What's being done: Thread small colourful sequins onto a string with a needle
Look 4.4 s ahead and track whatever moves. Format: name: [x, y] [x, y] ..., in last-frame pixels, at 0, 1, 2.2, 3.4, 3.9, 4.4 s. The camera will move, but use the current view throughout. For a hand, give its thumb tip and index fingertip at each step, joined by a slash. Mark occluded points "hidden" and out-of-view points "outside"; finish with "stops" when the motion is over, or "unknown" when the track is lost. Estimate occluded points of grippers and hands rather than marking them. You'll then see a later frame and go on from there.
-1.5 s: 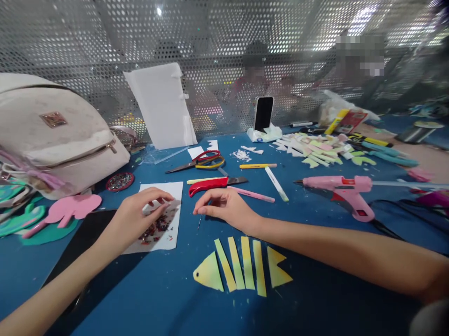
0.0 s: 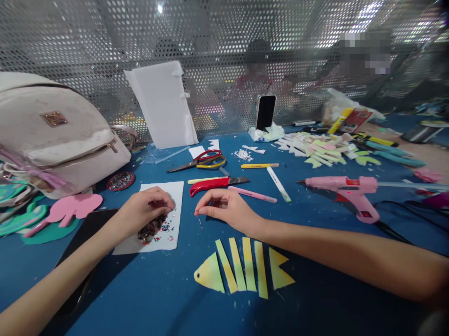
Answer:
thin needle with thread and sequins: [199, 218] [198, 217] [195, 223] [203, 211] [196, 229] [196, 232]
left hand: [171, 207]/[172, 211] [185, 210]/[179, 215] [186, 233]/[187, 229] [186, 230]/[187, 225] [188, 234]/[190, 228] [189, 234]/[190, 226]
right hand: [196, 211]/[197, 212] [196, 210]/[197, 212] [200, 224]/[194, 223] [208, 203]/[203, 205] [202, 225]/[198, 229] [201, 226]/[195, 231]

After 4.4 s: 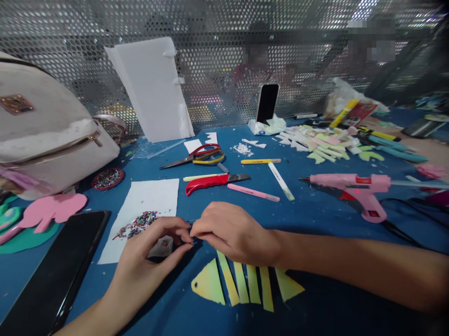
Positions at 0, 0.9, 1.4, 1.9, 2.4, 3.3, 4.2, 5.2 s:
left hand: [185, 240]/[186, 231] [185, 237]/[188, 226] [185, 236]/[188, 223] [181, 235]/[182, 219] [179, 235]/[181, 218] [187, 236]/[186, 221] [185, 233]/[186, 238] [180, 234]/[184, 241]
right hand: [198, 232]/[192, 238] [197, 234]/[191, 235] [198, 234]/[190, 226] [198, 229]/[193, 222] [198, 228]/[194, 221] [199, 232]/[192, 221] [198, 232]/[193, 221] [193, 228]/[196, 232]

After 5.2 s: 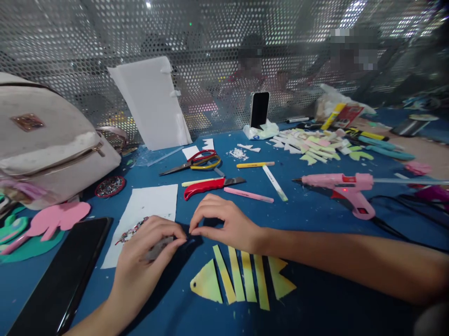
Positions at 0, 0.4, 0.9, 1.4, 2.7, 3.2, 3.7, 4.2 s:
thin needle with thread and sequins: [189, 235] [198, 214] [188, 242] [189, 232] [193, 223] [192, 228] stops
left hand: [178, 236]/[182, 243] [191, 269]/[199, 278] [175, 236]/[181, 242] [178, 228]/[179, 235] [162, 210]/[166, 210] [164, 212]/[167, 213] [167, 212]/[168, 215] [169, 213]/[169, 215]
right hand: [190, 230]/[193, 233] [198, 204]/[200, 207] [192, 240]/[188, 240] [191, 231]/[191, 232] [195, 219]/[195, 223] [196, 226]/[196, 229] stops

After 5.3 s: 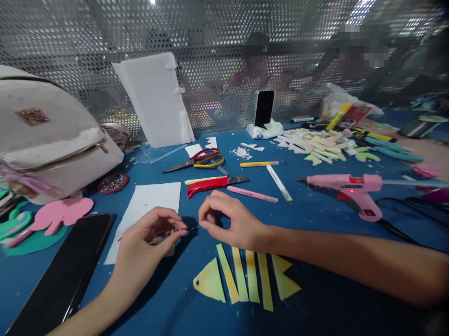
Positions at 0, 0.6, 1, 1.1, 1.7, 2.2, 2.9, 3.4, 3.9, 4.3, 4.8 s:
thin needle with thread and sequins: [195, 227] [197, 232] [197, 232] [197, 232] [197, 231] [196, 232] [196, 235] [196, 239] [195, 238] stops
left hand: [186, 227]/[179, 224] [185, 230]/[177, 222] [186, 231]/[179, 221] [185, 231]/[179, 221] [186, 232]/[178, 220] [187, 232]/[179, 222] [184, 235]/[179, 224] [183, 238]/[181, 226] [188, 241]/[185, 228] [182, 238]/[180, 225] [181, 239]/[179, 225]
right hand: [204, 222]/[205, 225] [206, 227]/[211, 232] [205, 227]/[210, 233] [206, 227]/[209, 233] [204, 227]/[209, 233] [204, 228]/[209, 234] [202, 231]/[204, 233] [202, 235]/[204, 238] [199, 235]/[200, 238] [202, 231]/[205, 234] [204, 229]/[207, 233]

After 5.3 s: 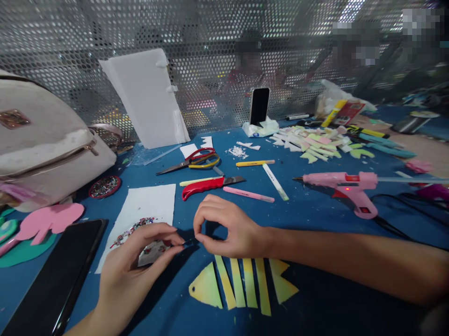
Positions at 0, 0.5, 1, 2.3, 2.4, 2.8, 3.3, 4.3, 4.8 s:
thin needle with thread and sequins: [192, 240] [191, 239] [192, 239] [192, 240] [192, 240] [192, 243] [190, 232] [199, 205] [197, 207]
left hand: [175, 244]/[172, 231] [175, 245]/[172, 231] [174, 246]/[171, 231] [174, 246]/[170, 233] [175, 247]/[172, 234] [182, 248]/[179, 237] [177, 224]/[181, 214] [184, 220]/[177, 220] [182, 218]/[180, 220]
right hand: [199, 235]/[202, 238] [200, 234]/[202, 238] [199, 234]/[202, 238] [200, 235]/[202, 239] [200, 235]/[201, 240] [197, 238]/[200, 242] [196, 232]/[196, 236] [201, 202]/[201, 206] [200, 203]/[201, 208]

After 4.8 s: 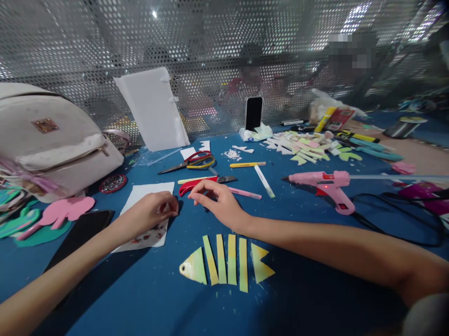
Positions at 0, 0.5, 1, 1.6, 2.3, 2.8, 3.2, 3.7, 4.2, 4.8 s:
thin needle with thread and sequins: [189, 198] [190, 209] [186, 227] [186, 230] [183, 233] [184, 231] [183, 229] [183, 229] [184, 236] [185, 226]
left hand: [178, 211]/[176, 213] [183, 222]/[180, 227] [180, 229]/[178, 226] [180, 230]/[176, 228] [183, 232]/[179, 229] [182, 228]/[180, 241] [179, 225]/[178, 243] [179, 227]/[179, 242] [181, 235]/[178, 254] [174, 261]/[185, 278]
right hand: [191, 194]/[192, 199] [193, 203]/[196, 210] [193, 225]/[200, 230] [193, 228]/[199, 232] [186, 231]/[190, 236] [186, 229]/[190, 234] [186, 228]/[188, 233] [187, 228]/[191, 234] [187, 234]/[193, 238] [191, 219]/[196, 223]

